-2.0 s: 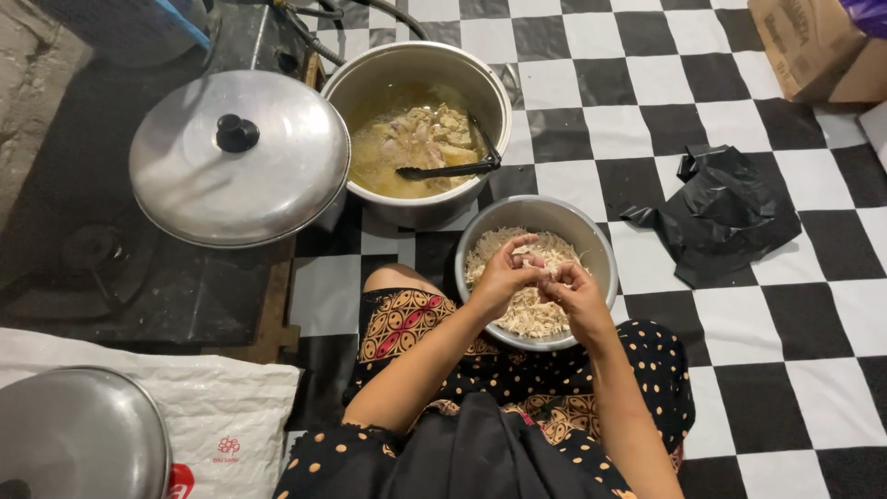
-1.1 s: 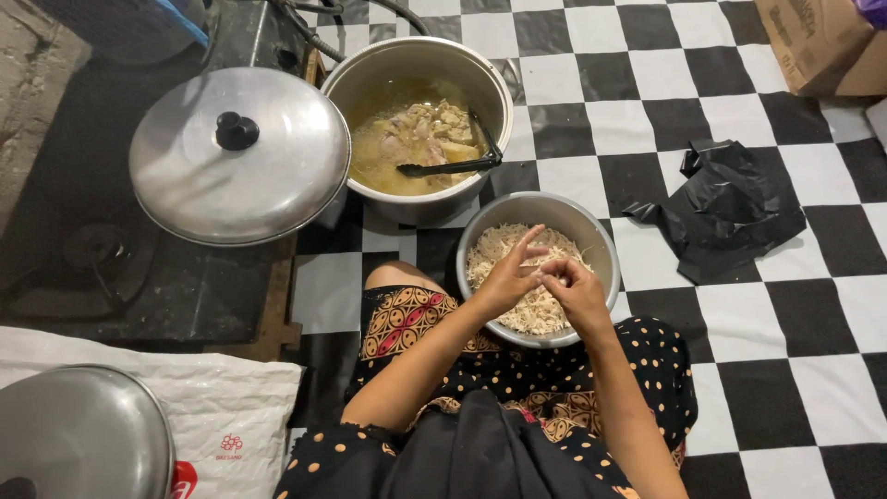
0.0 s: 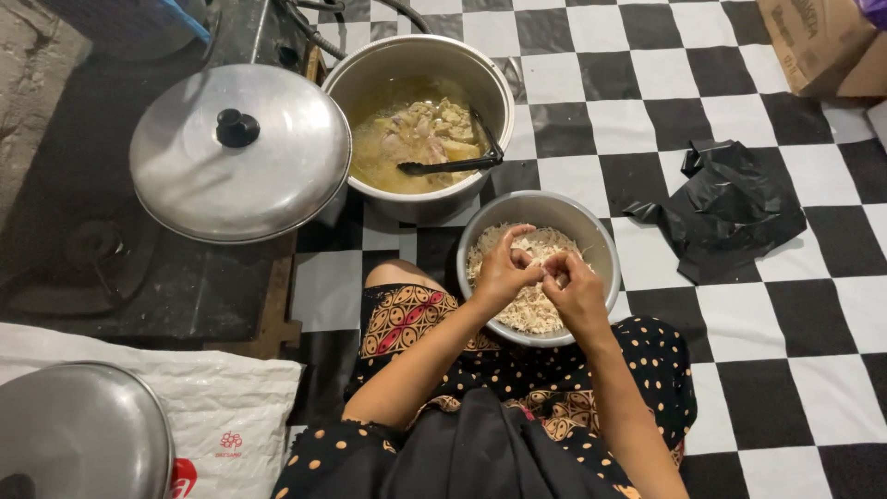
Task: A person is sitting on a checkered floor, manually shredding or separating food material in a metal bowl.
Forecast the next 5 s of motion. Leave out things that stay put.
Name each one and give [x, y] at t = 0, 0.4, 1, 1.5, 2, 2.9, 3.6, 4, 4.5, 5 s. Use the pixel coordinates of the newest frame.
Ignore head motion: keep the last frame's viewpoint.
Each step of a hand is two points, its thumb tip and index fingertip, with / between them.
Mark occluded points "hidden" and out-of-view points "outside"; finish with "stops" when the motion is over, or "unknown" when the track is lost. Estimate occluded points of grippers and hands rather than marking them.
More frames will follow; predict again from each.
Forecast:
piece of cooked chicken: [538, 263] [544, 259] [538, 258] [542, 258] [540, 258] [543, 263] [559, 274] [550, 257] [538, 253] [541, 258]
left hand: [539, 271]/[530, 227] [548, 271]/[549, 242] [544, 268]/[543, 237] [545, 270]/[546, 241] [543, 271]/[544, 234] [539, 274]/[531, 220] [569, 286]/[576, 260] [549, 267]/[547, 236] [543, 259]/[536, 228] [543, 268]/[536, 220]
right hand: [542, 281]/[546, 270] [557, 271]/[554, 262] [543, 278]/[544, 263] [545, 278]/[548, 265] [552, 274]/[550, 267] [557, 276]/[552, 264] [561, 271]/[563, 248] [555, 269]/[566, 252] [561, 271]/[561, 257] [549, 271]/[551, 260]

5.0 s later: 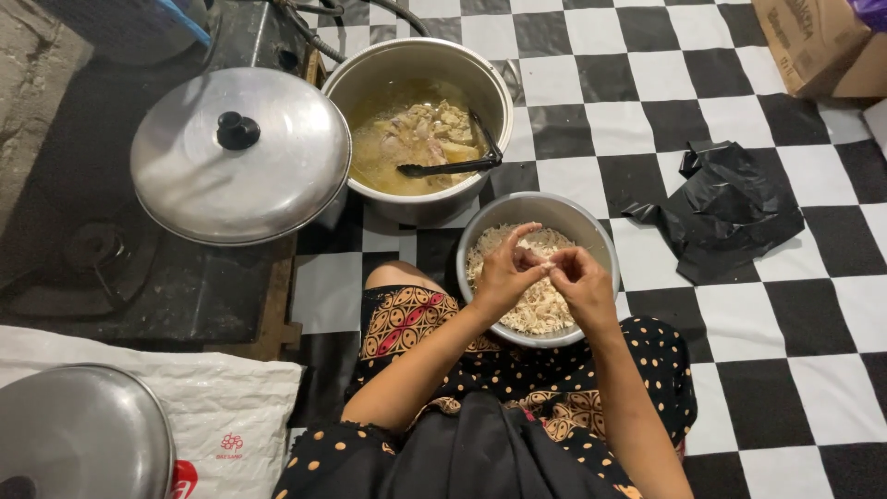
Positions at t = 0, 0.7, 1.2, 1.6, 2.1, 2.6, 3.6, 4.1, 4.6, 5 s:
left hand: [544, 271]/[537, 222] [545, 273]/[536, 230] [546, 266]/[530, 221] [545, 267]/[529, 221] [543, 269]/[529, 219] [546, 271]/[532, 223] [546, 269]/[540, 236] [547, 267]/[539, 227] [555, 267]/[559, 239] [554, 299]/[559, 297]
right hand: [550, 273]/[552, 262] [566, 269]/[562, 260] [551, 271]/[555, 259] [558, 271]/[553, 262] [552, 277]/[555, 267] [556, 278]/[557, 266] [561, 271]/[553, 259] [570, 270]/[560, 258] [591, 257]/[590, 244] [582, 295]/[574, 292]

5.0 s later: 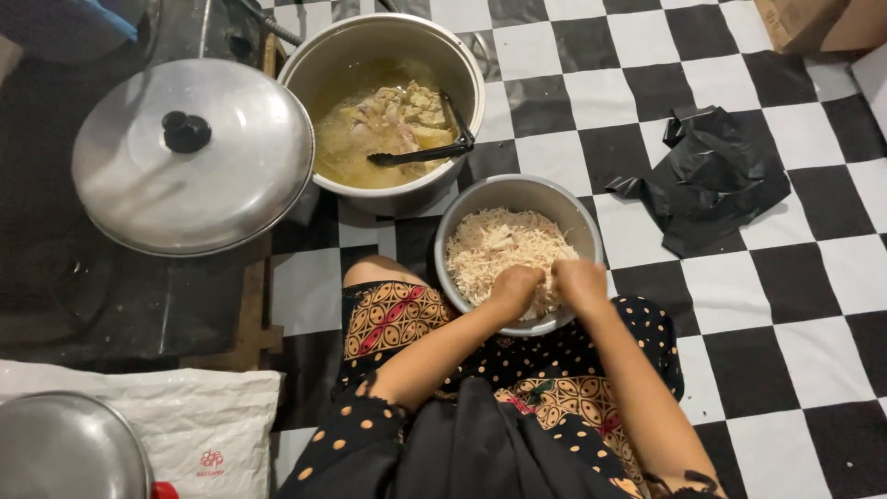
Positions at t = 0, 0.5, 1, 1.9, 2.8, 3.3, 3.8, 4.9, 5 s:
left hand: [535, 285]/[540, 282] [555, 271]/[560, 255] [554, 284]/[558, 284] [485, 268]/[492, 240] [504, 221]/[505, 214] [488, 260]/[489, 250] [505, 264]/[511, 259] [520, 291]/[523, 288] [524, 282]/[522, 283]
right hand: [562, 280]/[554, 277] [569, 270]/[564, 264] [582, 253]/[573, 247] [526, 248]/[534, 251] [533, 266]/[539, 259] [550, 260]/[551, 253] [556, 246]/[566, 245] [551, 257]/[558, 252] [558, 256]/[560, 252]

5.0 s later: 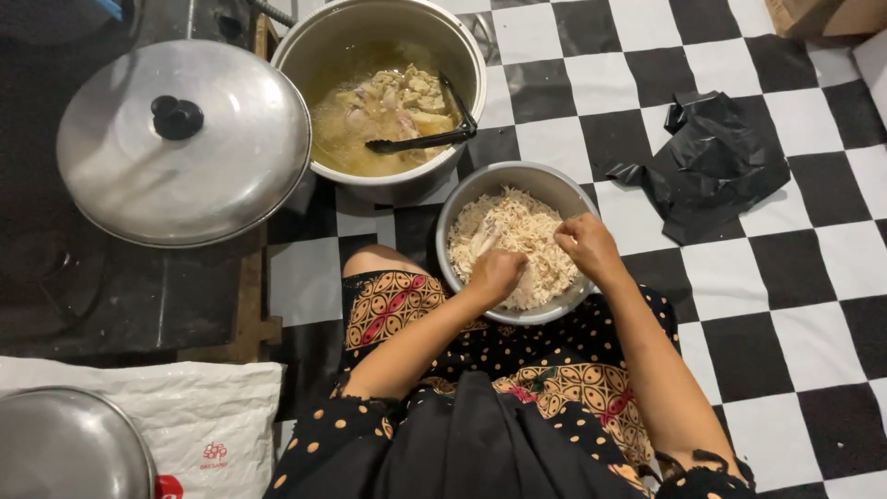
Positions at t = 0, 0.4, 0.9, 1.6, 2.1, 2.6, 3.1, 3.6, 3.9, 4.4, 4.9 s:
pale chunk of cooked chicken: [485, 238] [485, 238] hidden hidden [519, 246] [514, 249] [528, 230] [517, 233] stops
left hand: [523, 268]/[521, 269] [526, 265]/[528, 254] [525, 249]/[533, 226] [488, 244]/[493, 230] [513, 254]/[511, 227] [500, 238]/[501, 221] [533, 246]/[534, 210] [520, 239]/[509, 207] [526, 253]/[517, 214] [516, 234]/[504, 196] [510, 237]/[509, 194]
right hand: [558, 241]/[559, 237] [563, 256]/[553, 249] [568, 238]/[562, 226] [515, 268]/[511, 256] [520, 254]/[533, 233] [517, 273]/[527, 242] [533, 235]/[533, 217] [519, 248]/[525, 233] [529, 248]/[529, 238] [534, 243]/[529, 230] [523, 248]/[524, 236]

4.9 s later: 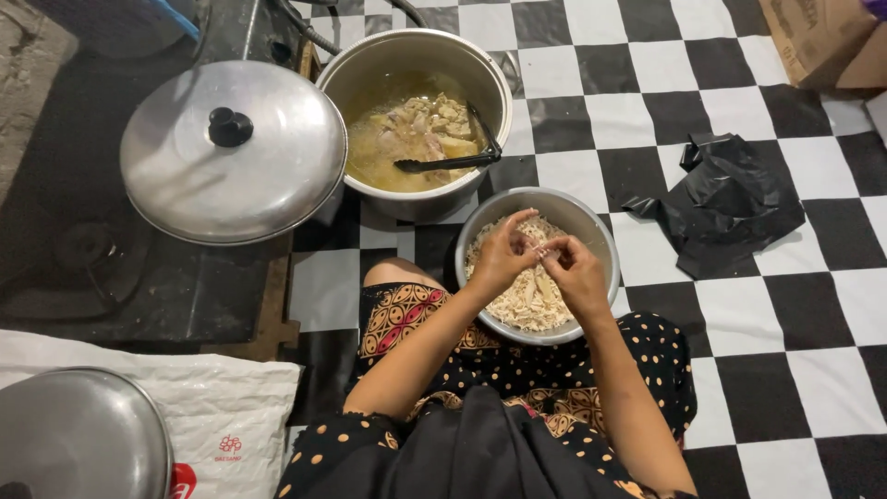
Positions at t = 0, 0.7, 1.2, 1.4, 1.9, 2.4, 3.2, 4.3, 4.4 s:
left hand: [533, 250]/[534, 209] [538, 257]/[523, 206] [543, 261]/[524, 209] [544, 259]/[523, 209] [541, 261]/[520, 210] [541, 263]/[534, 205] [543, 281]/[540, 248] [538, 273]/[524, 228] [537, 276]/[525, 229]
right hand: [545, 262]/[546, 250] [543, 262]/[547, 250] [542, 264]/[547, 257] [566, 261]/[556, 253] [549, 266]/[551, 253] [554, 263]/[551, 254] [545, 278]/[548, 262] [542, 277]/[549, 266] [549, 275]/[553, 263]

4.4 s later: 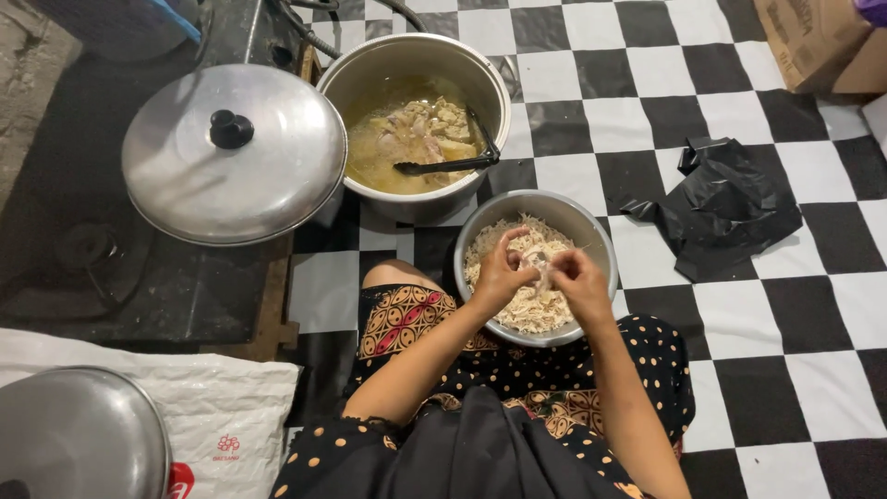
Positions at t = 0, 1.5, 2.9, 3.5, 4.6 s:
strip of cooked chicken: [536, 263] [504, 256] [536, 261] [531, 258] [518, 256]
left hand: [537, 276]/[524, 229] [505, 263]/[512, 246] [540, 269]/[524, 227] [539, 264]/[523, 222] [526, 257]/[514, 223]
right hand: [548, 275]/[553, 264] [536, 269]/[537, 260] [541, 272]/[549, 249] [565, 262]/[557, 255] [559, 278]/[559, 279]

